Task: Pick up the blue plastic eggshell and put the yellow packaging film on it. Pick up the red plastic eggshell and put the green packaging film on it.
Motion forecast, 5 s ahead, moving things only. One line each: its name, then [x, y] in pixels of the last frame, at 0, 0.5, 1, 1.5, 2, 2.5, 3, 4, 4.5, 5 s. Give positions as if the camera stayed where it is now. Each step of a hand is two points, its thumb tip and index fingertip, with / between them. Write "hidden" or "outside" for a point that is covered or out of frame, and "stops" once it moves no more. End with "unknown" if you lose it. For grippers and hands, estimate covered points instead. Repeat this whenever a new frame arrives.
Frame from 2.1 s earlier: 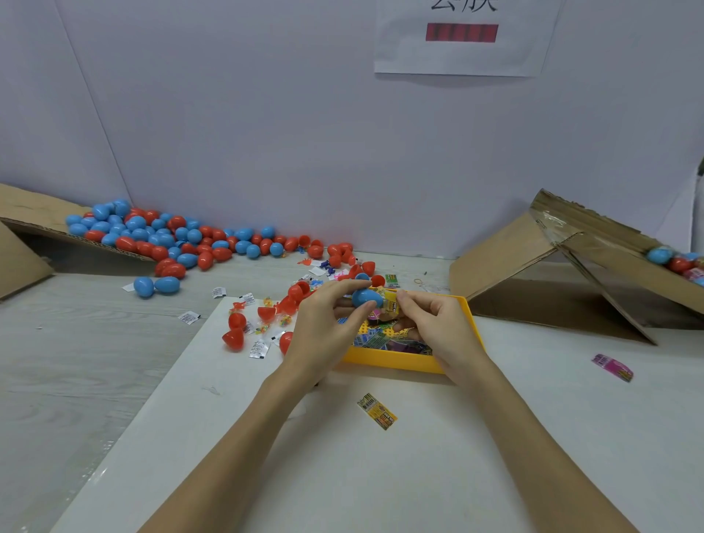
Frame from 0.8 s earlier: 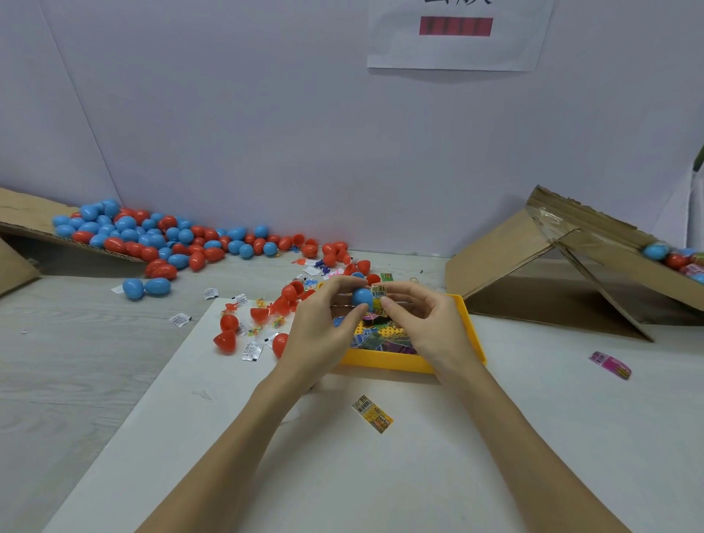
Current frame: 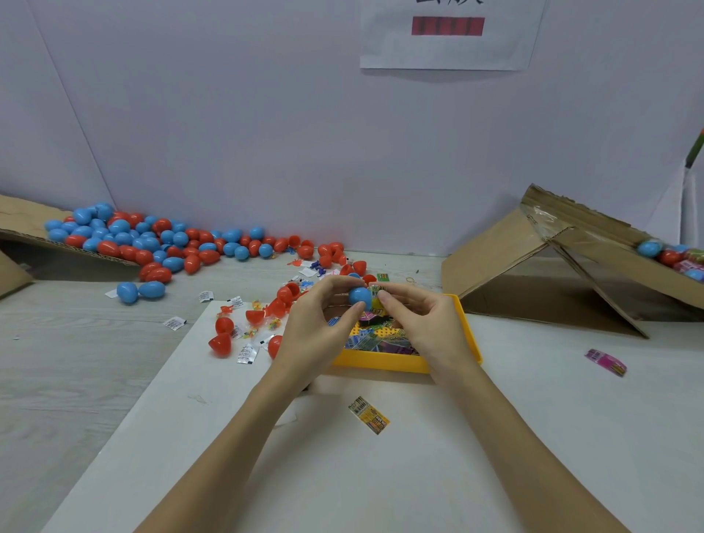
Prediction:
blue plastic egg: [361, 298] [361, 297] [359, 286] [368, 299] [359, 298] [378, 298] [436, 250] hidden hidden hidden
yellow packaging film: [376, 297] [376, 298] [369, 298] [368, 301] [373, 299] [377, 297] [439, 251] hidden hidden hidden
red plastic egg: [192, 264] [192, 264] [192, 264] [192, 264] [192, 264] [192, 264] [192, 264] hidden hidden [372, 303]
left hand: [363, 305]/[360, 280] [364, 306]/[360, 278] [368, 295]/[362, 255] [356, 287]/[371, 274] [368, 305]/[370, 276] [369, 322]/[371, 292] [365, 317]/[353, 303] [242, 254]/[237, 252] [225, 266]/[227, 264] [379, 309]/[378, 300]
right hand: [382, 292]/[379, 279] [377, 295]/[374, 280] [375, 286]/[362, 278] [370, 286]/[359, 288] [372, 283]/[367, 284] [367, 302]/[375, 283] [441, 249]/[441, 239] [409, 296]/[392, 295] [403, 296]/[388, 300] [391, 302]/[381, 291]

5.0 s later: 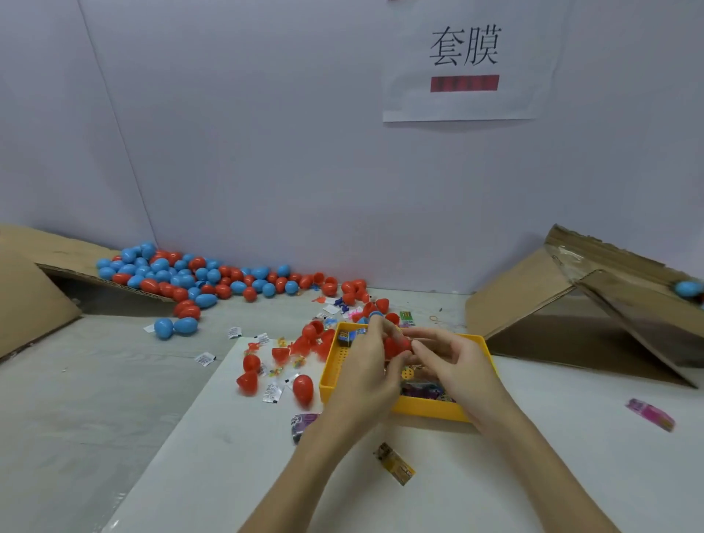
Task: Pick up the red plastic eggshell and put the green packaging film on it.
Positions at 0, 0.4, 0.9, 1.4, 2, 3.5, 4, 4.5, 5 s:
red plastic egg: [396, 346] [399, 347] [404, 348] [405, 348] [380, 338] [389, 351] [386, 355] [383, 350] [388, 336]
green packaging film: hidden hidden hidden hidden hidden [402, 357] [397, 362] [400, 351] [403, 331]
left hand: [403, 351]/[401, 342] [412, 358]/[395, 327] [416, 355]/[403, 326] [410, 352]/[400, 326] [383, 336]/[380, 320] [380, 337]/[390, 330] [379, 338]/[383, 331] [387, 344]/[387, 328] [393, 339]/[392, 320]
right hand: [415, 344]/[404, 332] [411, 343]/[402, 337] [412, 339]/[403, 330] [415, 344]/[407, 333] [401, 361]/[404, 347] [409, 346]/[407, 336] [404, 346]/[405, 320] [408, 342]/[410, 315] [400, 337]/[417, 312]

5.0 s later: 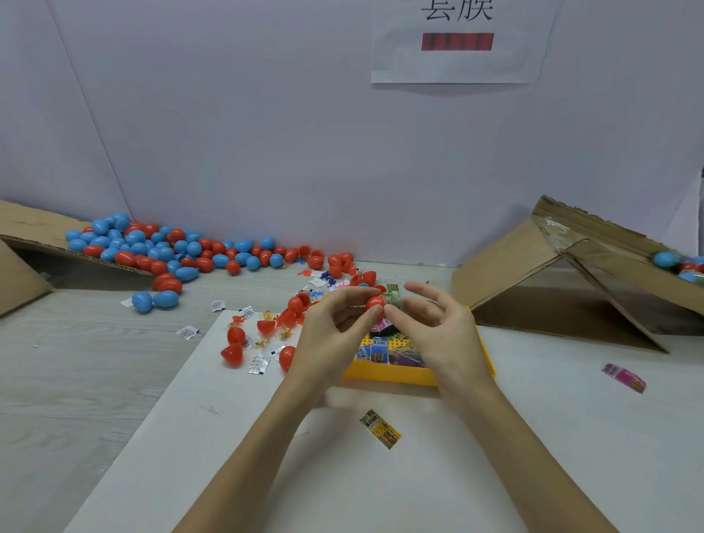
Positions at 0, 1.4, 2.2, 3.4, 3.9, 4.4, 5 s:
red plastic egg: [375, 304] [374, 300] [379, 299] [388, 321] [379, 310] [389, 306] [386, 303]
green packaging film: [391, 301] [391, 293] [393, 294] [388, 322] [379, 310] [393, 300] [390, 295]
left hand: [380, 308]/[380, 290] [378, 302]/[376, 284] [389, 313]/[378, 278] [378, 310]/[387, 291] [360, 294]/[376, 313] [392, 316]/[395, 286] [383, 315]/[377, 289]
right hand: [387, 306]/[405, 282] [397, 301]/[399, 287] [398, 299]/[396, 289] [389, 299]/[375, 306] [397, 295]/[387, 296] [404, 294]/[393, 306] [399, 296]/[383, 301]

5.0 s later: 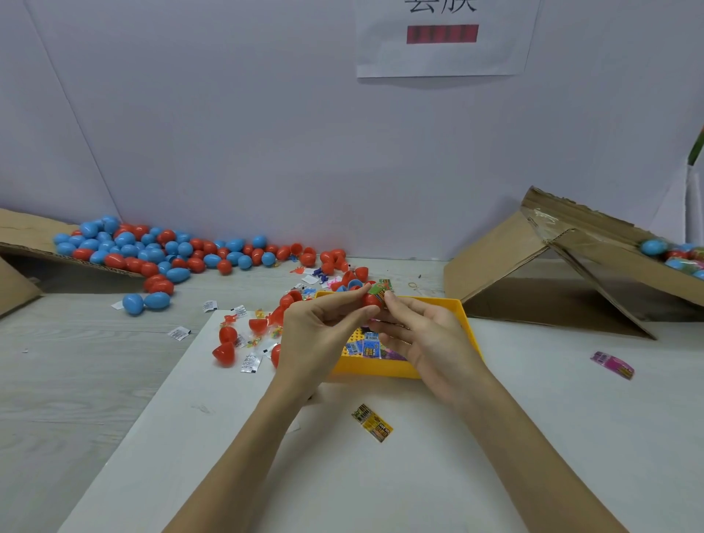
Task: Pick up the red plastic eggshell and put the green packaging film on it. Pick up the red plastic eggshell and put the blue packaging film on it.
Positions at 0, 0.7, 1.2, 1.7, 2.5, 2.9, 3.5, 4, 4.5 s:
green packaging film: [378, 290] [381, 299] [379, 303] [374, 303] [372, 309] hidden hidden hidden hidden
red plastic egg: [224, 267] [224, 267] [224, 267] [224, 267] [224, 267] [224, 267] [224, 267] [273, 274] [343, 284]
left hand: [372, 310]/[366, 284] [388, 317]/[375, 285] [377, 315]/[372, 283] [386, 314]/[371, 286] [360, 295]/[367, 306] [368, 324]/[361, 319] [365, 315]/[355, 302] [247, 272]/[244, 250] [354, 289]/[354, 274]
right hand: [387, 291]/[373, 296] [398, 291]/[388, 285] [394, 291]/[387, 297] [389, 293]/[378, 302] [374, 312]/[373, 303] [505, 206]/[483, 211] [411, 300]/[396, 298] [402, 305]/[389, 304] [406, 298]/[391, 297]

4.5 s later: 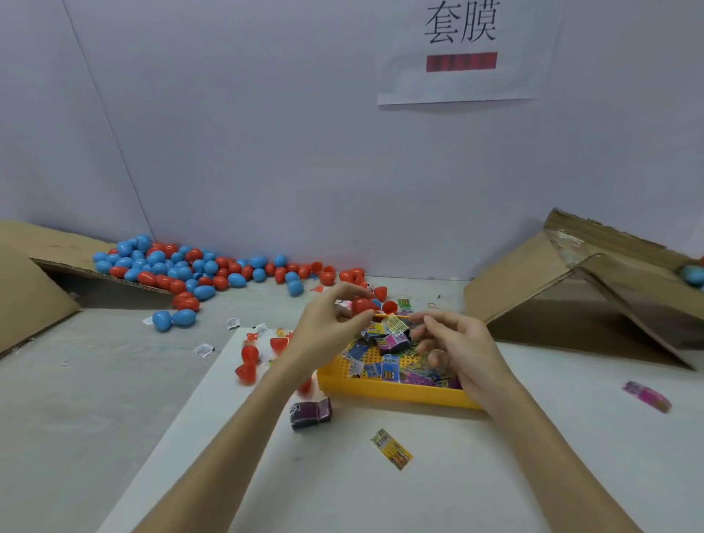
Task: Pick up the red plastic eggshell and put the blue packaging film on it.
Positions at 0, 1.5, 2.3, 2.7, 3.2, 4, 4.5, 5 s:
red plastic egg: [363, 308] [371, 328] [368, 329] [373, 332] [396, 341] [384, 334] [384, 324] [383, 314]
blue packaging film: hidden hidden [406, 339] [407, 339] [416, 333] [396, 324] [398, 317] [392, 329]
left hand: [373, 311]/[373, 296] [379, 330]/[375, 308] [378, 329]/[373, 304] [382, 334]/[376, 308] [402, 339]/[394, 317] [391, 338]/[382, 318] [394, 334]/[388, 300] [384, 322]/[389, 289]
right hand: [426, 321]/[410, 320] [391, 357]/[389, 353] [410, 330]/[403, 327] [411, 332]/[407, 319] [419, 315]/[415, 325] [401, 328]/[400, 314] [399, 323]/[401, 307] [394, 313]/[380, 310]

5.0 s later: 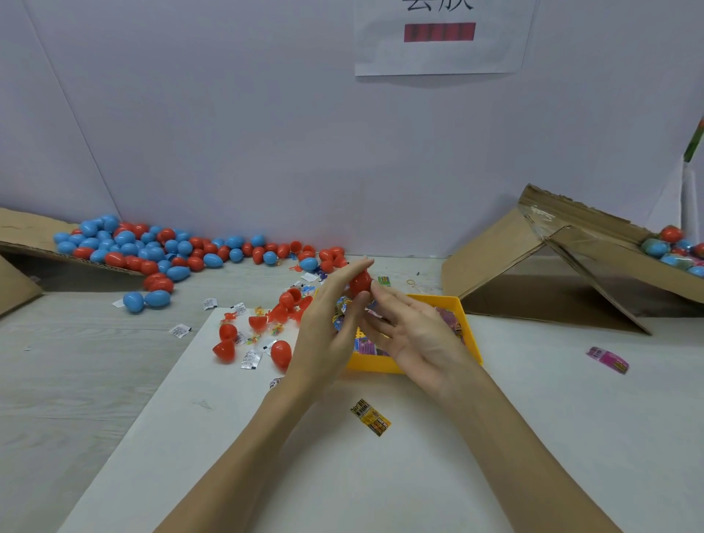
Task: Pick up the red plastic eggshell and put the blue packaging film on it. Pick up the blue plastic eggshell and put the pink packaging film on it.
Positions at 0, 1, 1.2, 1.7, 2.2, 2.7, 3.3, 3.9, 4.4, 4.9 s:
red plastic egg: [360, 284] [374, 311] [375, 314] [367, 300] [372, 296] [373, 299] [377, 298] [545, 206] hidden hidden
blue packaging film: [371, 302] [375, 313] [374, 313] [367, 299] [371, 296] [376, 300] [377, 299] [545, 206] hidden hidden
left hand: [363, 296]/[368, 262] [366, 299]/[374, 274] [364, 301]/[367, 275] [354, 288]/[364, 276] [369, 307]/[368, 280] [367, 310]/[370, 281] [363, 296]/[371, 297] [355, 312]/[347, 275] [358, 316]/[342, 276] [316, 267]/[316, 259]
right hand: [372, 286]/[359, 284] [371, 287]/[354, 296] [368, 286]/[352, 296] [380, 279]/[364, 288] [388, 283]/[376, 300] [388, 288]/[383, 296] [364, 308]/[378, 274] [524, 191]/[488, 203] [410, 290]/[393, 292] [403, 295]/[386, 300]

